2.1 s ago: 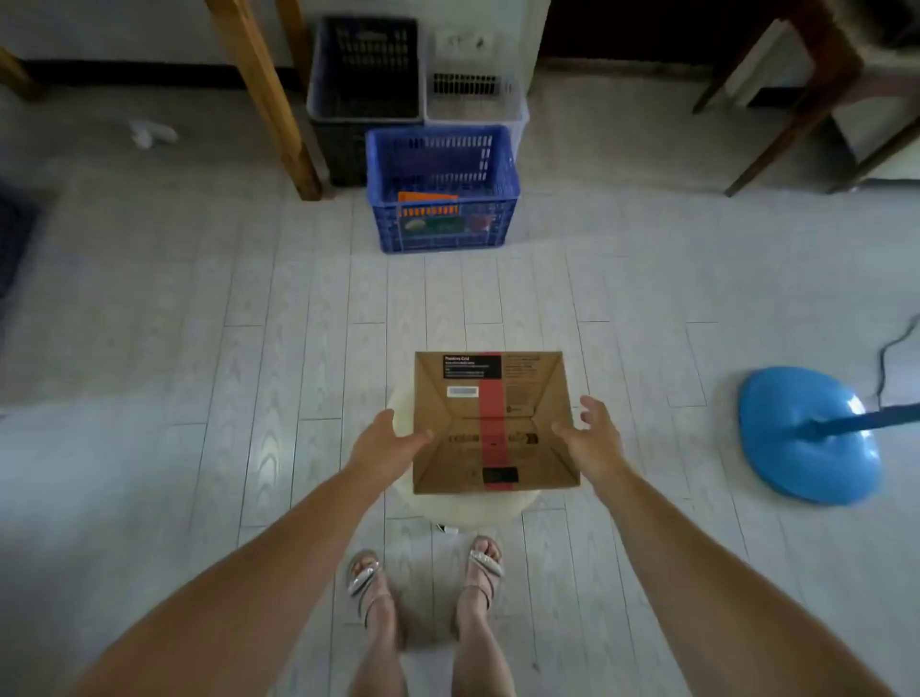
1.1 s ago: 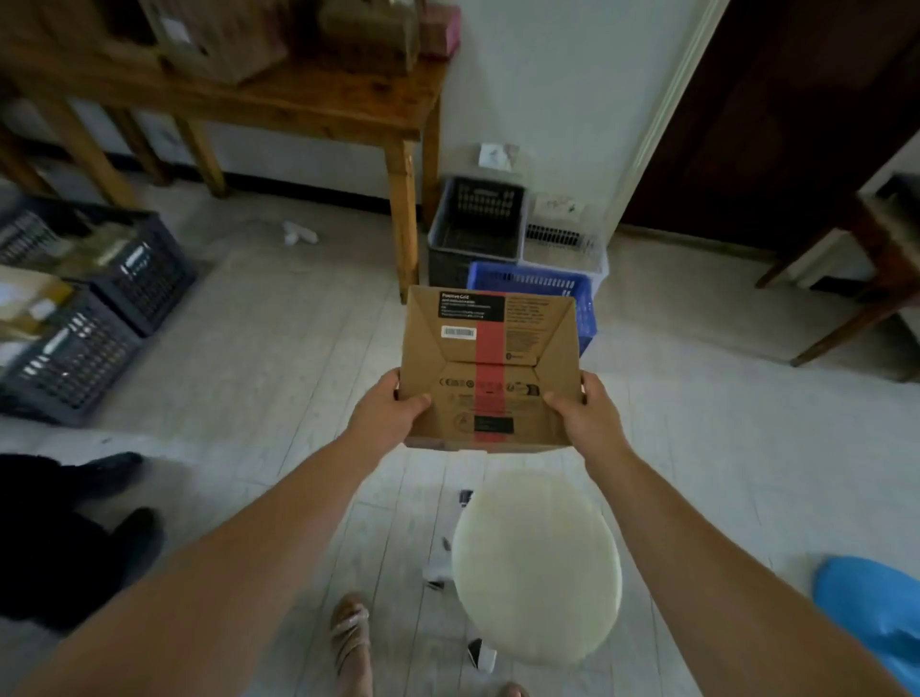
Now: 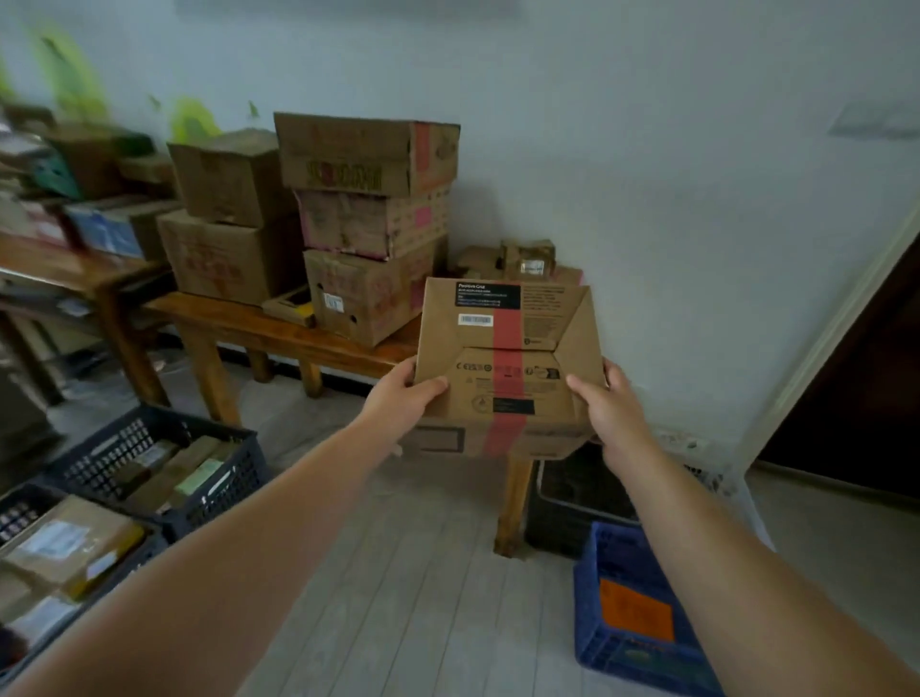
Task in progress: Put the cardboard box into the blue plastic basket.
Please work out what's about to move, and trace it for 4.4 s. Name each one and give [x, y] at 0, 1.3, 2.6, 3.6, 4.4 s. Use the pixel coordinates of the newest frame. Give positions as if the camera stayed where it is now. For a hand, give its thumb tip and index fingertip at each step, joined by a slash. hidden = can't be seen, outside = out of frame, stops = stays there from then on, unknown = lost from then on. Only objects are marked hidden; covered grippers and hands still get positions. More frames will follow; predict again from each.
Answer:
cardboard box with red tape: [507, 366] [506, 218] [496, 230] [500, 244] [629, 316]
left hand: [445, 372]/[431, 355] [470, 199]/[466, 205] [454, 199]/[461, 217] [464, 224]/[457, 231] [583, 292]/[573, 298]
right hand: [569, 370]/[589, 350] [523, 230]/[549, 211] [522, 224]/[539, 217] [545, 235]/[550, 243] [691, 315]/[680, 319]

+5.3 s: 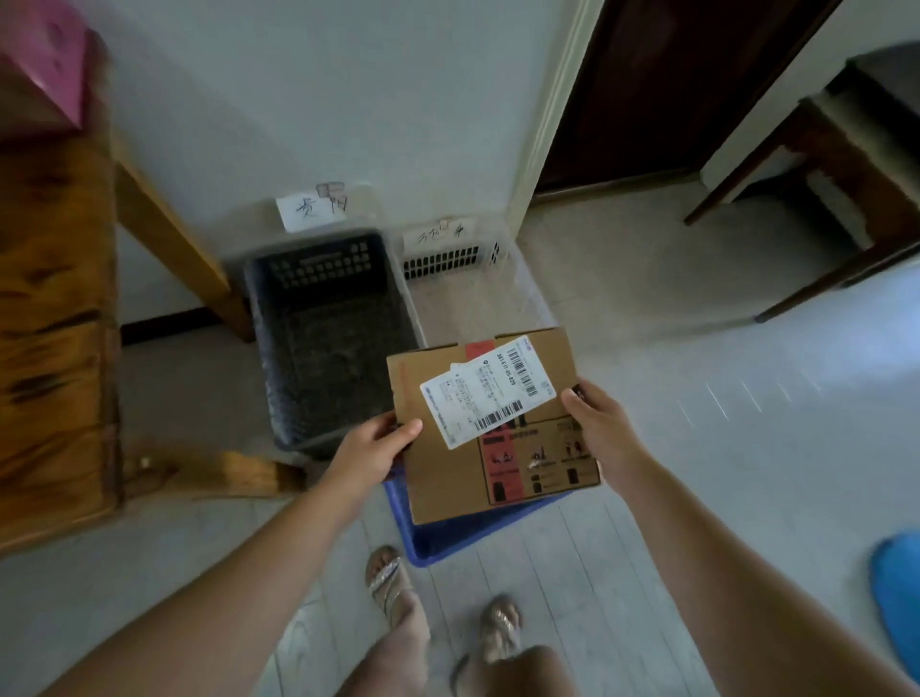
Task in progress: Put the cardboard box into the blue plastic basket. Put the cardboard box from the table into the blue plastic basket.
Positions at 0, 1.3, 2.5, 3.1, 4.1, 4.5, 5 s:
cardboard box with red tape: [493, 424] [441, 470] [437, 461] stops
left hand: [419, 418]/[413, 411] [419, 475]/[394, 480] [403, 400]/[385, 388] outside outside outside outside
right hand: [564, 396]/[549, 386] [474, 460]/[473, 435] [457, 428]/[465, 399] [164, 388]/[184, 256] outside outside outside

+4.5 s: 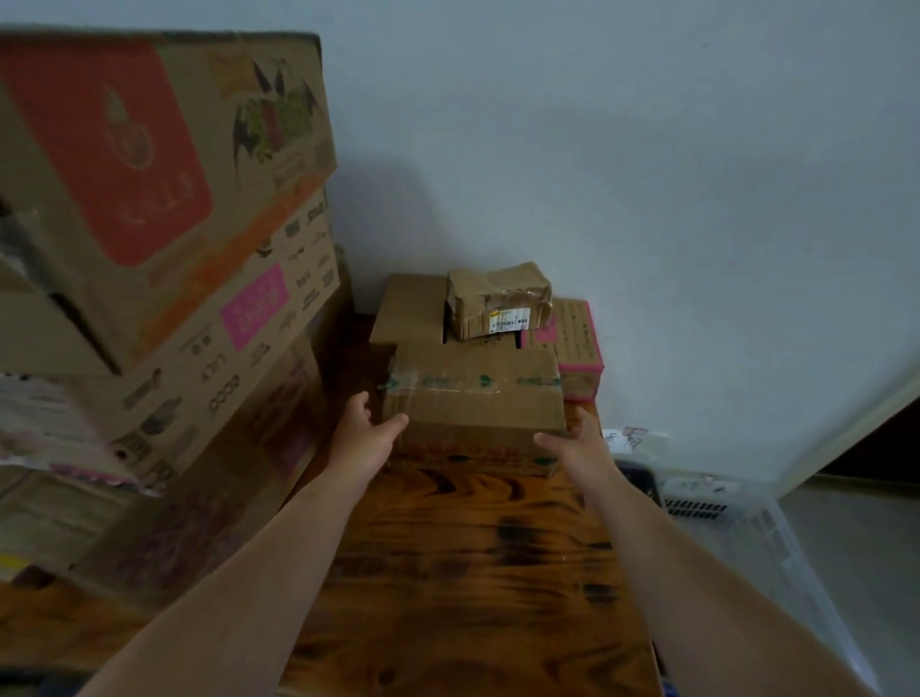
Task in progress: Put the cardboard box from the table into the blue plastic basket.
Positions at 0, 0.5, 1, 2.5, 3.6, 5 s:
cardboard box with green-printed tape: [474, 401] [478, 401] [504, 414] [505, 414] outside outside
left hand: [402, 409]/[364, 388] [418, 414]/[390, 397] [419, 403]/[403, 369] [413, 371]/[420, 368] [913, 651]/[881, 654] outside
right hand: [530, 435]/[571, 407] [525, 434]/[550, 410] [576, 404]/[599, 390] [585, 426]/[592, 405] outside outside

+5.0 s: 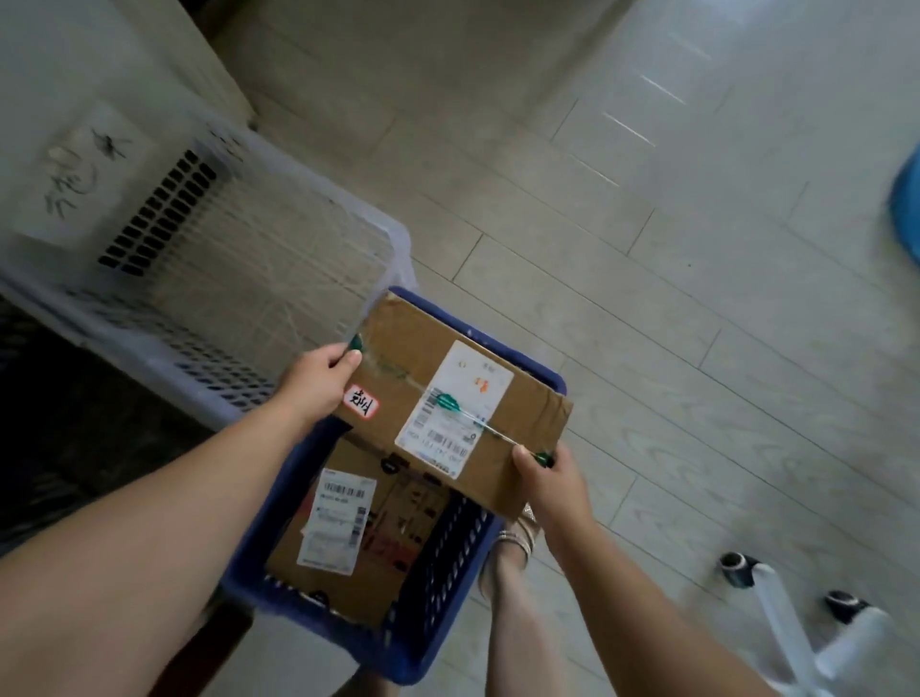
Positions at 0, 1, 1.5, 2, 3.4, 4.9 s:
cardboard box with green-printed tape: [453, 404] [453, 390] [436, 413] [430, 410] outside hidden
left hand: [357, 351]/[363, 353] [366, 363]/[349, 340] [373, 393]/[363, 375] [403, 411]/[377, 390] unknown
right hand: [515, 445]/[526, 434] [520, 436]/[536, 424] [506, 434]/[525, 415] [486, 416]/[495, 376] outside/[378, 631] unknown

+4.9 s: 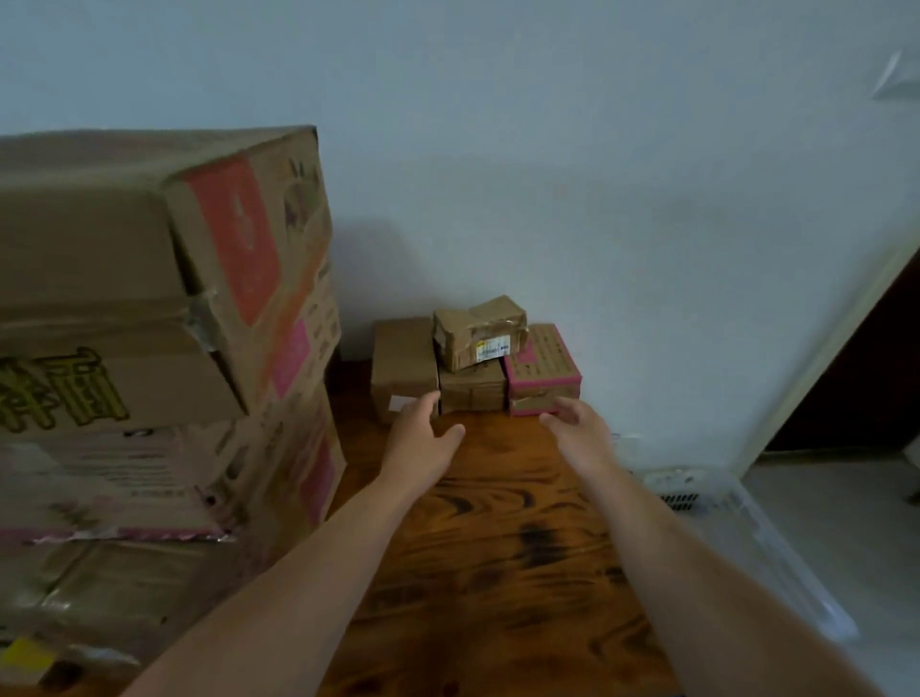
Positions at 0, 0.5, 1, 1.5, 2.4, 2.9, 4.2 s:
small crumpled cardboard box: [480, 333] [480, 333] [481, 327] [508, 328] [506, 346] [528, 352] outside
left hand: [461, 419]/[437, 384] [482, 365]/[456, 350] [455, 340]/[442, 336] [466, 310]/[457, 329] [460, 329]/[462, 341] [502, 376]/[476, 336] outside
right hand: [543, 410]/[551, 396] [557, 361]/[565, 350] [511, 335]/[511, 327] [544, 318]/[549, 320] [549, 321]/[548, 330] [572, 332]/[588, 335] outside

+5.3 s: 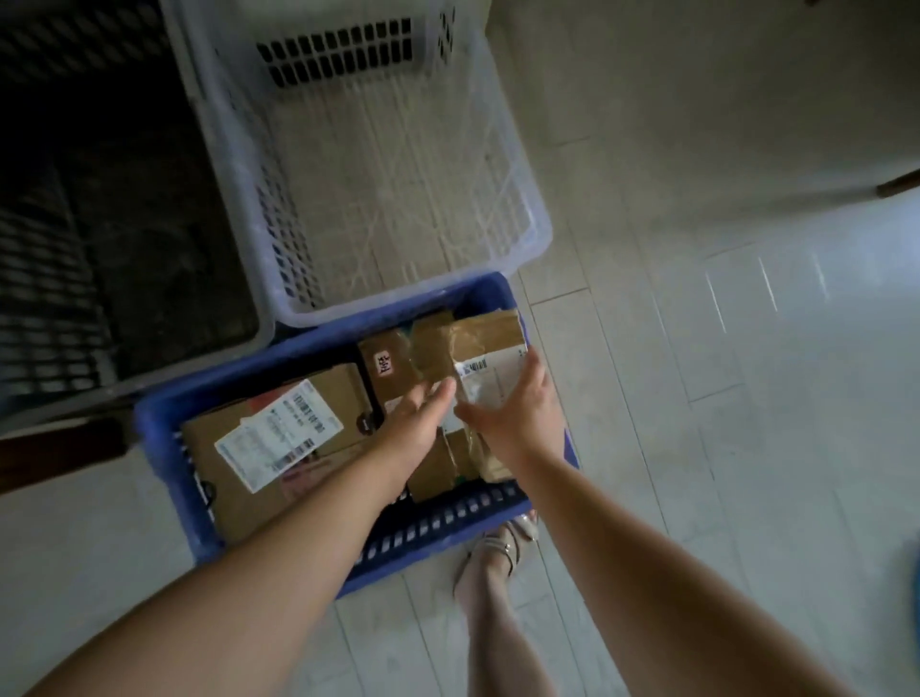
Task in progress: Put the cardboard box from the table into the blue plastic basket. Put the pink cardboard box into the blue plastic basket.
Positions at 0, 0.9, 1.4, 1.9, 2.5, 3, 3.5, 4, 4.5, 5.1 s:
small crumpled cardboard box: [486, 381] [479, 348] [490, 372] [485, 353] [341, 468] hidden hidden hidden hidden hidden
left hand: [460, 367]/[442, 374] [434, 371]/[437, 348] [467, 335]/[451, 343] [457, 326]/[446, 333] outside/[2, 255] unknown
right hand: [454, 400]/[532, 339] [458, 380]/[506, 322] [511, 440]/[527, 435] [502, 413]/[501, 417] [314, 461]/[372, 436] unknown

